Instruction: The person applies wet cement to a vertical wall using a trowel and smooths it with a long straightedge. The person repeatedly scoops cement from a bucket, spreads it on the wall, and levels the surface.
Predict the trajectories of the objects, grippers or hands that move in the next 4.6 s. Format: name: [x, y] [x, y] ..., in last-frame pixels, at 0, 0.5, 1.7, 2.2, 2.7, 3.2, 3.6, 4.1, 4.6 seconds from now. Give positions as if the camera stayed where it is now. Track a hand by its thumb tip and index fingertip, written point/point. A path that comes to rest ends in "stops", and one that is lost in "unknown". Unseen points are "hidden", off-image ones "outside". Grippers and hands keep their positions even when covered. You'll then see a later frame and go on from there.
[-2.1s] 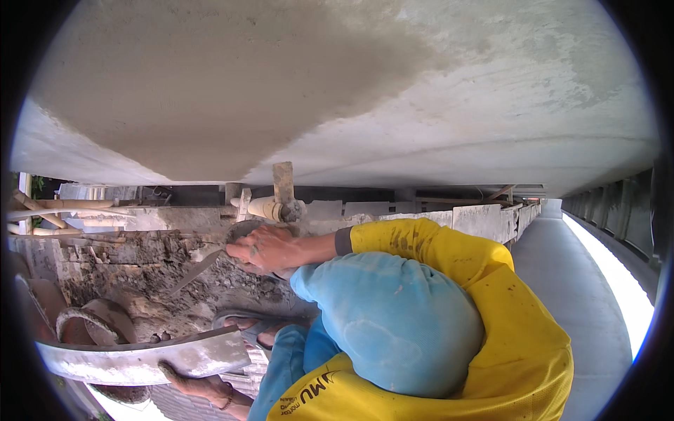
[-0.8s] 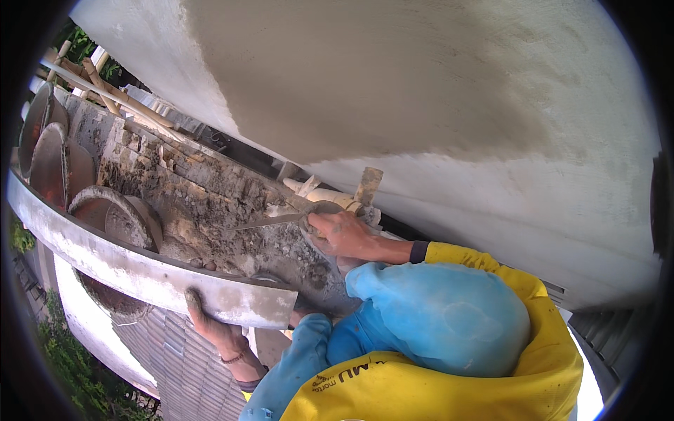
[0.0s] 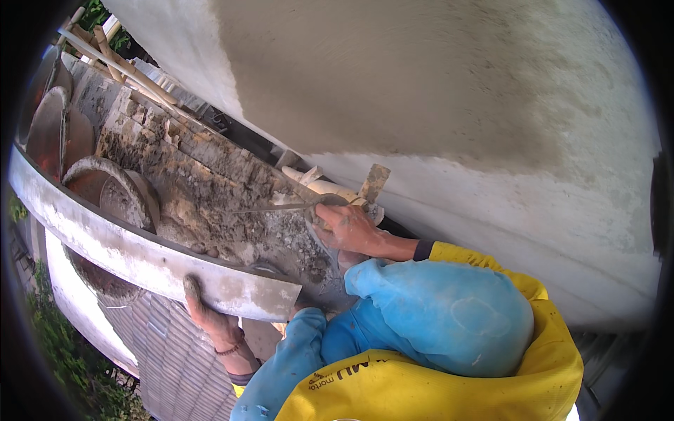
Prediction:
long aluminum straightedge: [133, 257] [133, 258] [132, 262] [123, 256] [114, 250] [105, 244] [98, 227] [93, 226] [94, 219]
pointed steel trowel: [292, 206] [289, 206] [278, 208] [275, 207] [273, 209] [284, 217] [296, 210] [298, 204] [306, 203]
left hand: [186, 282]/[190, 250] [188, 280]/[195, 251] [165, 276]/[175, 258] unknown
right hand: [316, 229]/[321, 217] [317, 228]/[324, 217] [310, 230]/[311, 215] [306, 229]/[300, 214] [306, 226]/[299, 212] [320, 234]/[320, 222] [319, 229]/[326, 218] [319, 226]/[328, 216] [319, 223]/[328, 212]

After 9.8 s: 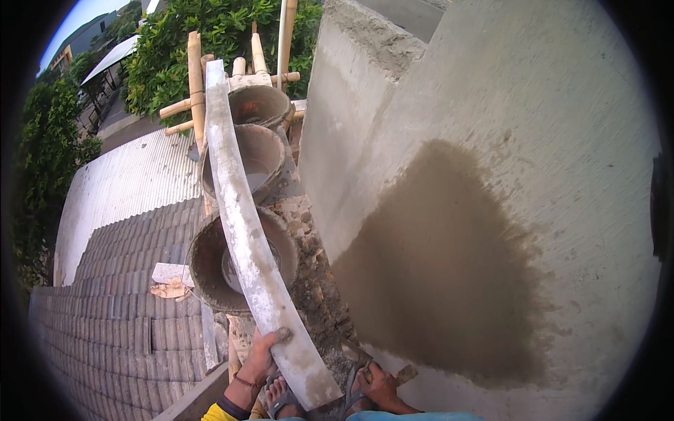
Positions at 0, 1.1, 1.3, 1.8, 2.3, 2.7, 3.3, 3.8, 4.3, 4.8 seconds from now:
long aluminum straightedge: [246, 236] [246, 240] [246, 240] [245, 252] [242, 254] [243, 254] [240, 262] [246, 270] stops
left hand: [282, 334]/[282, 316] [280, 336]/[281, 319] [278, 336]/[280, 320] [276, 338]/[280, 322] [269, 337]/[276, 328] [269, 335]/[280, 332] [256, 336]/[267, 332] [263, 331]/[273, 314] stops

